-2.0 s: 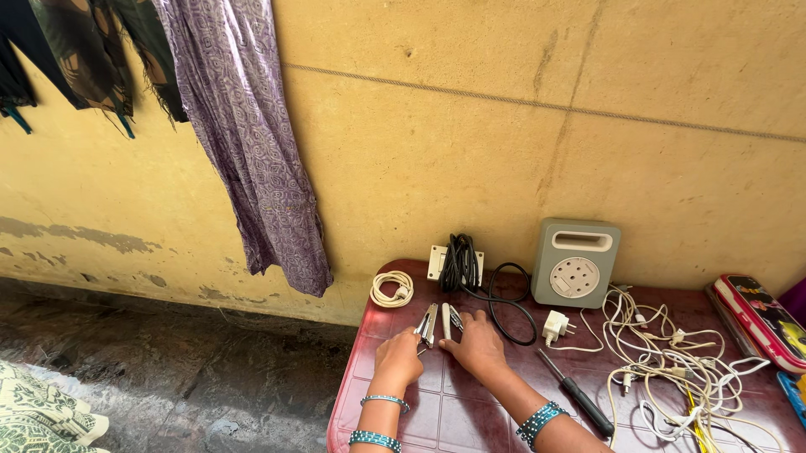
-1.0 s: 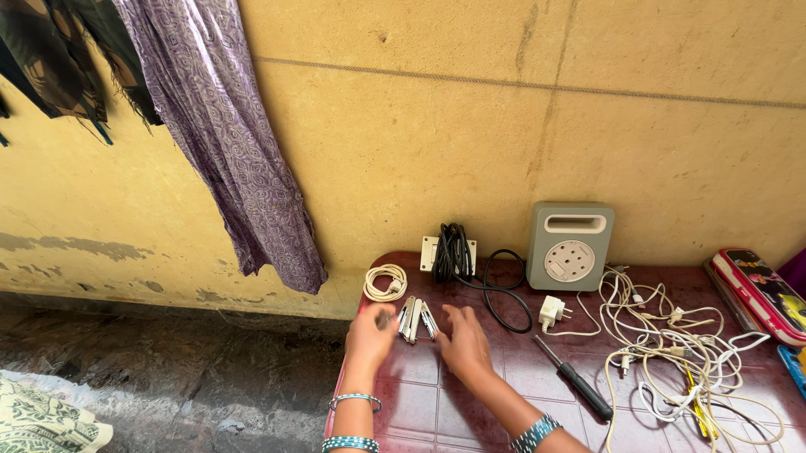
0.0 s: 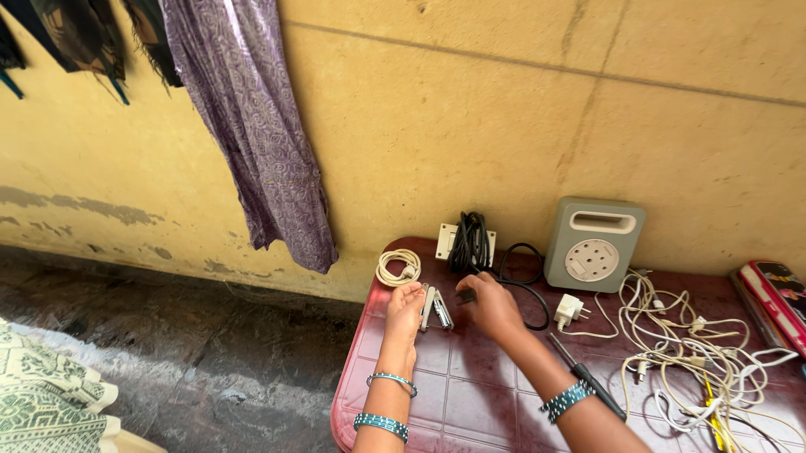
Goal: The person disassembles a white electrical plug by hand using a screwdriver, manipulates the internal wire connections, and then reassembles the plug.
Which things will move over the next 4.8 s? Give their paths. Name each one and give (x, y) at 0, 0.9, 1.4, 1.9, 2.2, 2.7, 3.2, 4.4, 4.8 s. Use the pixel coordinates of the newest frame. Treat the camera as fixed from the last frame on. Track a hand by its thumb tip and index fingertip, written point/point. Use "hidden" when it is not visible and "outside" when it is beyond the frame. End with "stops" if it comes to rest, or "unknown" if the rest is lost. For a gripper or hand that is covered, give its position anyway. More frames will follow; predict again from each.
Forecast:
yellow tester screwdriver: (715, 418) (715, 418) (715, 418) (715, 418) (715, 418) (715, 418) (721, 426) (776, 410) (660, 365)
left hand: (424, 297)/(424, 286) (422, 294)/(420, 285) (421, 298)/(420, 287) (445, 304)/(446, 298) (535, 367)/(536, 354) outside/(610, 428) outside/(666, 448) (670, 416)/(685, 396) (641, 385)/(637, 362)
right hand: (470, 308)/(464, 288) (462, 301)/(450, 286) (470, 305)/(459, 290) (644, 377)/(639, 362) (714, 369)/(718, 362) (738, 400)/(744, 394) (714, 442)/(720, 436) (802, 373)/(789, 380) (692, 378)/(686, 377)

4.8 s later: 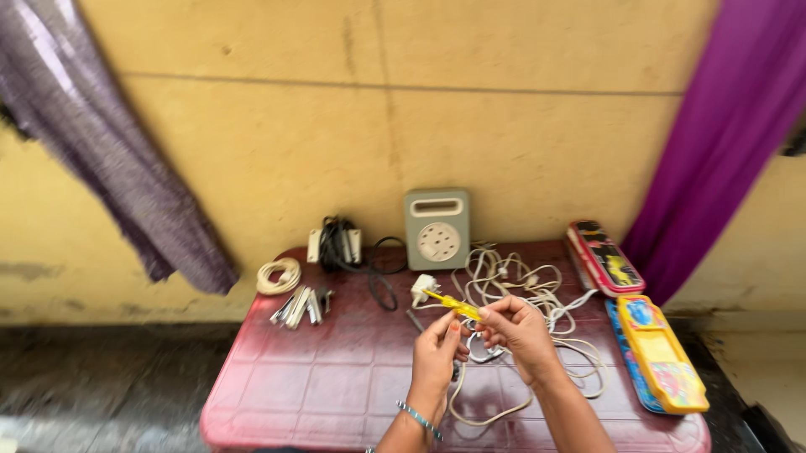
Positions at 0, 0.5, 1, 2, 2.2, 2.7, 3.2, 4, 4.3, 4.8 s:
yellow tester screwdriver: (456, 306) (358, 307) (335, 303) stops
small silver padlock with keys: hidden hidden hidden hidden hidden hidden (476, 319) (414, 324) (393, 334) (383, 330)
left hand: (455, 326)/(458, 309) (369, 316)/(363, 322) (340, 316)/(332, 318) (461, 323)/(462, 319) (457, 313)/(461, 315) (459, 316)/(461, 310) (465, 318)/(464, 313) (400, 308)/(400, 291) (379, 328)/(387, 303) (378, 326)/(389, 323)
right hand: (487, 313)/(487, 313) (417, 347)/(418, 339) (430, 351)/(428, 341) (525, 301)/(526, 298) (524, 303)/(527, 299) (523, 303)/(527, 301) (521, 305)/(526, 303) (425, 331)/(421, 337) (403, 336)/(400, 343) (397, 343)/(393, 344)

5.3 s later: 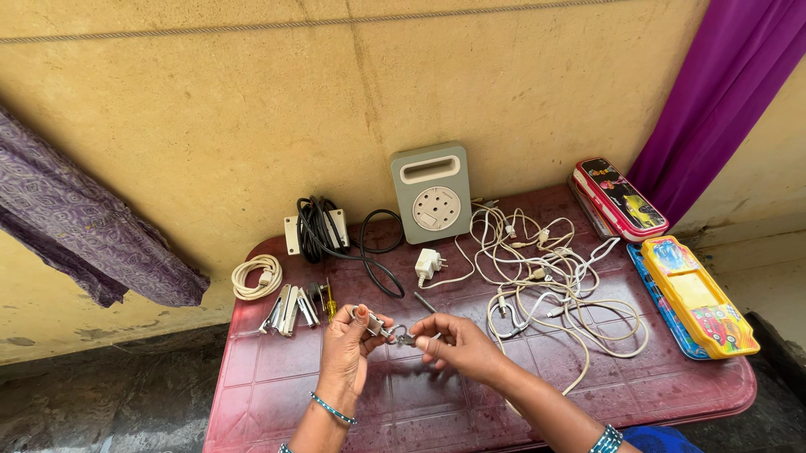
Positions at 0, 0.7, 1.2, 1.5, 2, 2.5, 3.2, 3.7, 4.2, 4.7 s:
black-handled screwdriver: (431, 310) (431, 310) (448, 324) (452, 311) (423, 334) (417, 342) (416, 348) (418, 348) (473, 309) (435, 323)
small silver padlock with keys: (377, 326) (416, 333) (364, 319) (364, 319) (352, 323) (365, 329) (366, 328) (366, 328) (383, 336) (418, 351)
left hand: (363, 307)/(369, 318) (408, 324)/(430, 332) (351, 301)/(372, 299) (348, 300)/(371, 294) (339, 295)/(356, 311) (352, 299)/(368, 316) (351, 299)/(369, 319) (349, 298)/(371, 316) (367, 305)/(400, 316) (401, 325)/(427, 311)
right hand: (416, 342)/(412, 333) (414, 351)/(419, 349) (448, 339)/(462, 321) (457, 325)/(471, 320) (428, 347)/(422, 324) (423, 358)/(418, 332) (424, 350)/(420, 354) (426, 343)/(417, 353) (463, 310)/(464, 309) (423, 341)/(425, 343)

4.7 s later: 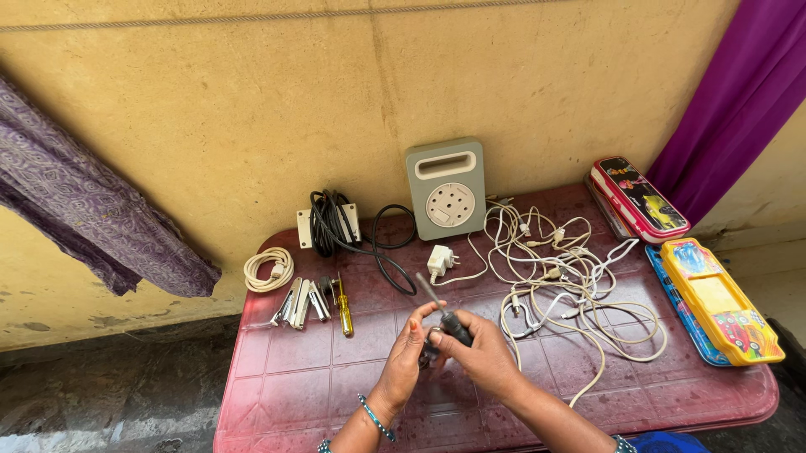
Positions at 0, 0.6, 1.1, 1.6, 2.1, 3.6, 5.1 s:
black-handled screwdriver: (448, 321) (435, 350) (440, 346) (442, 336) (430, 358) (432, 353) (439, 331)
small silver padlock with keys: (428, 349) (418, 349) (426, 336) (376, 316) (384, 314) (382, 309) (388, 312)
left hand: (411, 321)/(438, 308) (419, 321)/(427, 346) (415, 323)/(445, 359) (361, 300)/(387, 304) (367, 302)/(391, 295) (387, 309)/(404, 309) (372, 306)/(402, 289)
right hand: (434, 338)/(436, 340) (433, 354)/(435, 343) (437, 350)/(434, 341) (435, 355)/(434, 322) (427, 376)/(417, 340) (436, 349)/(418, 335) (432, 346)/(428, 315)

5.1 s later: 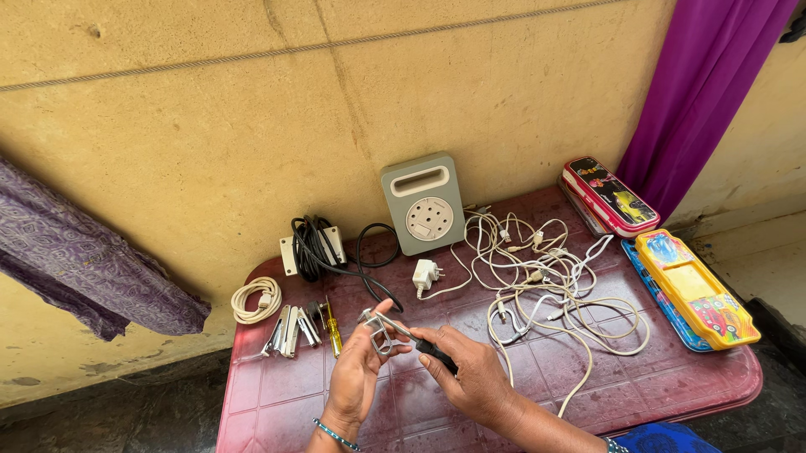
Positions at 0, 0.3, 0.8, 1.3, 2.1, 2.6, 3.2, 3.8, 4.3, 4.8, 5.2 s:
black-handled screwdriver: (423, 345) (426, 350) (422, 357) (424, 352) (417, 364) (409, 357) (427, 363) (425, 368) (437, 334) (425, 362) (419, 356)
small silver padlock with keys: (377, 330) (387, 332) (410, 343) (391, 344) (367, 340) (376, 338) (385, 338) (381, 339) (371, 342) (373, 343) (380, 346)
left hand: (360, 326)/(389, 306) (369, 326)/(395, 305) (391, 341)/(417, 320) (378, 331)/(394, 345) (360, 319)/(376, 334) (366, 322)/(380, 340) (377, 324)/(389, 344) (369, 322)/(386, 344) (356, 321)/(372, 342) (356, 324)/(374, 341) (368, 326)/(388, 349)
right hand: (420, 360)/(413, 329) (412, 372)/(418, 332) (417, 373)/(423, 359) (410, 367)/(407, 366) (422, 379)/(407, 354) (434, 382)/(412, 353) (429, 369)/(418, 357) (427, 368)/(413, 359) (433, 346)/(428, 317) (423, 375)/(415, 349) (428, 375)/(418, 349)

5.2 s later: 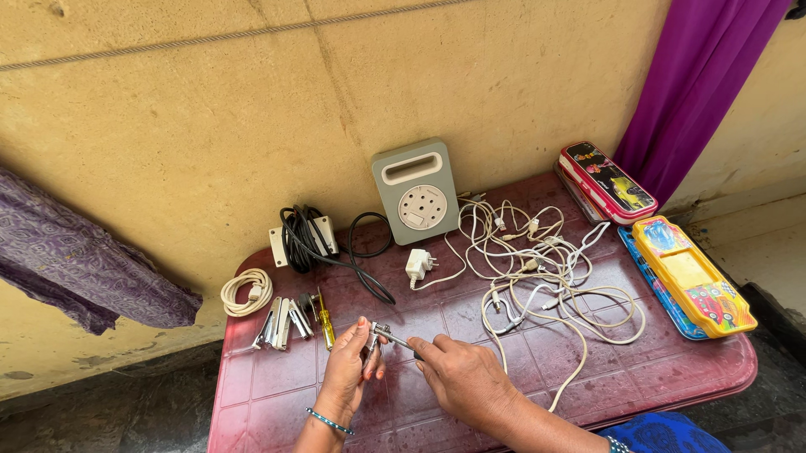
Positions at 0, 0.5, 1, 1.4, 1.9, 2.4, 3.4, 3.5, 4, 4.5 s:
black-handled screwdriver: (412, 349) (422, 353) (421, 344) (407, 371) (437, 333) (420, 355) (407, 372) (416, 386) (394, 356) (418, 357)
small silver padlock with keys: (373, 337) (379, 340) (376, 342) (402, 349) (410, 343) (378, 344) (363, 335) (362, 336) (362, 337) (356, 345)
left hand: (359, 317)/(381, 340) (371, 320)/(388, 345) (363, 320)/(386, 327) (388, 331)/(416, 336) (397, 333)/(414, 363) (359, 318)/(392, 324) (344, 322)/(368, 325) (345, 322)/(370, 327) (340, 319)/(368, 325) (342, 316)/(366, 338)
right hand: (421, 367)/(410, 342) (419, 363)/(412, 341) (410, 360)/(416, 340) (410, 386)/(403, 365) (416, 344)/(424, 340) (408, 368)/(404, 337) (403, 388)/(391, 355) (410, 377)/(389, 360) (419, 374)/(394, 349) (419, 369)/(408, 348)

